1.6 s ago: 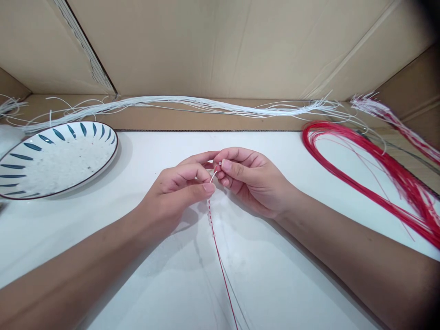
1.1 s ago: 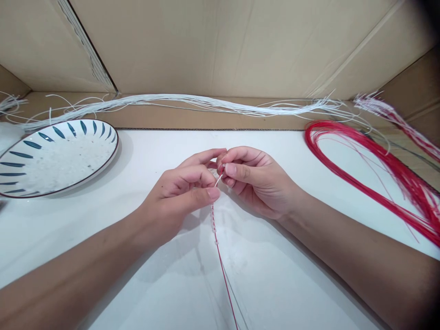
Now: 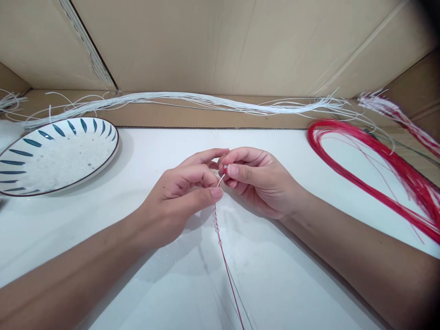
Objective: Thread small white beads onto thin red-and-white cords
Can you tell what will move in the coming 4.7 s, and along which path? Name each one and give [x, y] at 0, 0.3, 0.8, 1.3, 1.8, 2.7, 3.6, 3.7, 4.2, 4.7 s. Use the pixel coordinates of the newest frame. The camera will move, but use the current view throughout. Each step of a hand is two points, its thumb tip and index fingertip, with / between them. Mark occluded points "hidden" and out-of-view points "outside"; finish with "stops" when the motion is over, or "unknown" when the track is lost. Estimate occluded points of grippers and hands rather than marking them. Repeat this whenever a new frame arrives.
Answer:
red-and-white beaded cord: [218, 231] [219, 231] [217, 228] [216, 228] [216, 228] [217, 228] [225, 227] [226, 227] [227, 219] [218, 216]
left hand: [227, 189]/[218, 206] [227, 187]/[218, 205] [225, 183]/[217, 201] [224, 183]/[217, 200] [223, 183]/[218, 199] [223, 172]/[221, 195] [227, 174]/[222, 196] [226, 174]/[223, 194] [223, 190]/[226, 194] [214, 167]/[207, 186]
right hand: [225, 169]/[231, 165] [226, 169]/[233, 165] [224, 174]/[233, 168] [221, 174]/[228, 168] [222, 171]/[228, 167] [216, 177]/[221, 182] [216, 181]/[222, 181] [216, 181]/[223, 180] [218, 171]/[224, 174] [223, 165]/[220, 164]

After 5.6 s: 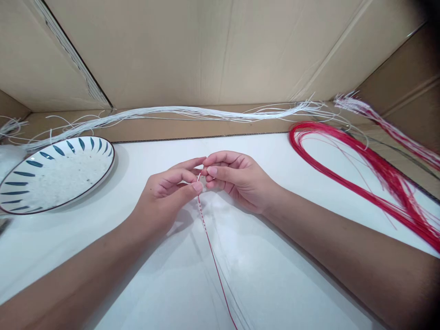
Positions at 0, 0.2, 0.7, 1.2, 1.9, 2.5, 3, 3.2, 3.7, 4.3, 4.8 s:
left hand: [207, 182]/[204, 194] [209, 183]/[204, 198] [211, 188]/[207, 201] [209, 189]/[206, 202] [206, 186]/[203, 201] [206, 186]/[202, 199] [208, 187]/[204, 199] stops
right hand: [207, 171]/[208, 166] [208, 170]/[207, 167] [205, 174]/[204, 172] [206, 174]/[205, 173] [203, 177]/[201, 175] [203, 180]/[204, 175] [205, 180]/[205, 174] [203, 181]/[205, 175] stops

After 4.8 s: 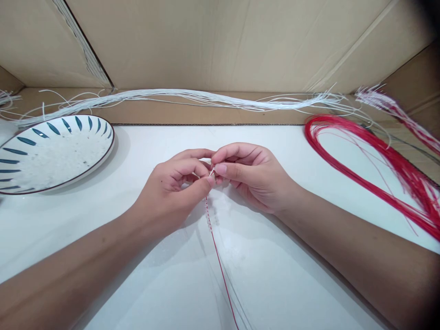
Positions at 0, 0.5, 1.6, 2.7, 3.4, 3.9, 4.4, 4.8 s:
red-and-white beaded cord: [210, 223] [213, 224] [206, 214] [206, 225] [208, 226] [209, 226] [214, 224] [218, 225]
left hand: [217, 178]/[214, 193] [219, 180]/[216, 192] [202, 161]/[203, 170] [212, 177]/[211, 189] [212, 180]/[213, 192] [212, 180]/[212, 194] [217, 180]/[215, 191] [222, 168]/[218, 184]
right hand: [212, 171]/[216, 164] [214, 167]/[216, 156] [217, 166]/[210, 163] [214, 159]/[213, 159] [212, 165]/[209, 165] [210, 168]/[209, 167] [210, 167]/[210, 165] [212, 165]/[218, 173]

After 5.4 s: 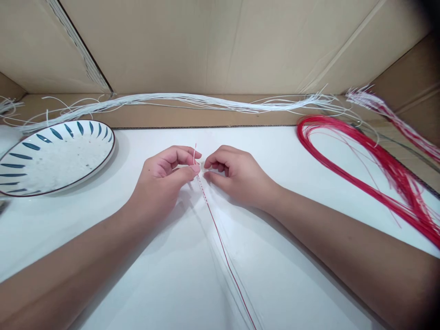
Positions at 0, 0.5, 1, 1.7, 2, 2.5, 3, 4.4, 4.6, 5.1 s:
red-and-white beaded cord: [210, 211] [206, 211] [203, 209] [205, 215] [203, 218] [204, 225] stops
left hand: [200, 166]/[197, 171] [199, 164]/[198, 172] [197, 164]/[196, 172] [203, 167]/[203, 178] [204, 170]/[204, 183] [207, 177]/[207, 190] [207, 178]/[205, 192] [207, 175]/[207, 188] [205, 173]/[207, 186] [207, 175]/[204, 189]
right hand: [209, 171]/[207, 170] [208, 171]/[206, 175] [213, 170]/[206, 169] [207, 161]/[211, 162] [212, 155]/[212, 155] [211, 159]/[209, 160] [211, 159]/[210, 161] [211, 161]/[210, 162] [209, 163]/[209, 163] [208, 163]/[207, 163]

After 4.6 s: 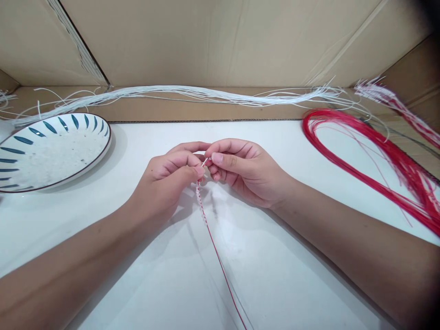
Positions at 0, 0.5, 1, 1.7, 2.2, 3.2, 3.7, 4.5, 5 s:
red-and-white beaded cord: [206, 221] [204, 221] [203, 221] [196, 228] [195, 229] [194, 230] [206, 222] [211, 218] [219, 210]
left hand: [205, 168]/[207, 182] [208, 170]/[205, 185] [208, 172]/[206, 186] [205, 174]/[203, 189] [202, 175]/[202, 190] [203, 173]/[206, 189] [212, 169]/[215, 183] [212, 168]/[219, 181] [210, 175]/[214, 174]
right hand: [210, 157]/[210, 157] [209, 157]/[208, 158] [210, 157]/[209, 158] [204, 167]/[210, 156] [204, 169]/[212, 158] [204, 170]/[212, 163] [205, 165]/[214, 156] [206, 158]/[212, 161] [209, 148]/[215, 158]

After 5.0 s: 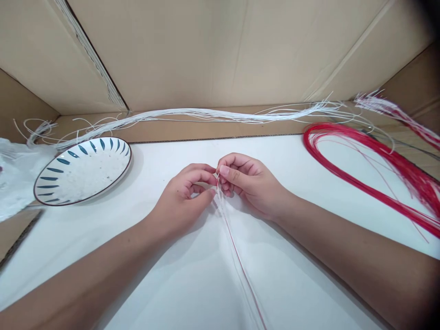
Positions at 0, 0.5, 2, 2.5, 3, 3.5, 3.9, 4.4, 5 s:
red-and-white beaded cord: [227, 223] [210, 218] [210, 231] [211, 233] stops
left hand: [218, 190]/[221, 189] [203, 174]/[203, 186] [217, 190]/[214, 203] [218, 191]/[217, 204] [218, 188]/[215, 202] stops
right hand: [217, 169]/[222, 175] [215, 177]/[212, 179] [217, 179]/[214, 173] [217, 180]/[215, 174] [216, 181]/[216, 174] [216, 181]/[215, 174] [215, 183]/[214, 176] [215, 182]/[216, 175] [218, 178]/[214, 171]

